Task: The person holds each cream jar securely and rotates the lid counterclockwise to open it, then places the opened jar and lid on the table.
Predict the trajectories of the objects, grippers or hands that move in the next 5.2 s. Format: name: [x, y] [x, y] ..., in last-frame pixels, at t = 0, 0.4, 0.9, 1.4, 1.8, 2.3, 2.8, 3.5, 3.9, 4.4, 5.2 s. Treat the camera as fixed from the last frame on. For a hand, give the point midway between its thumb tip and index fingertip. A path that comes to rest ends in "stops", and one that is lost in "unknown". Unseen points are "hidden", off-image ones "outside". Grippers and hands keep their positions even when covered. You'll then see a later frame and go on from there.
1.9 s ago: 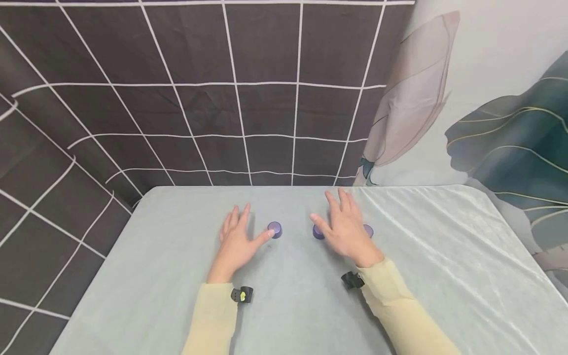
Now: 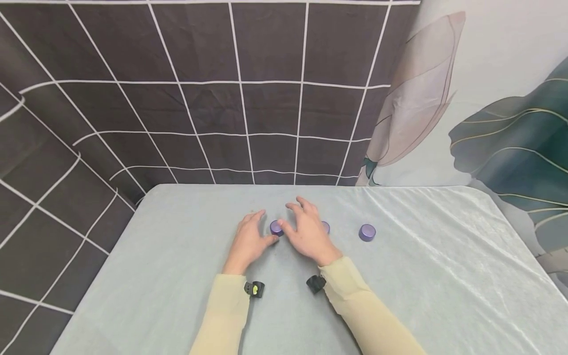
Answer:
right hand: [287, 214] [284, 215] [282, 214] [281, 215] [279, 216] [277, 215] [274, 215] stops

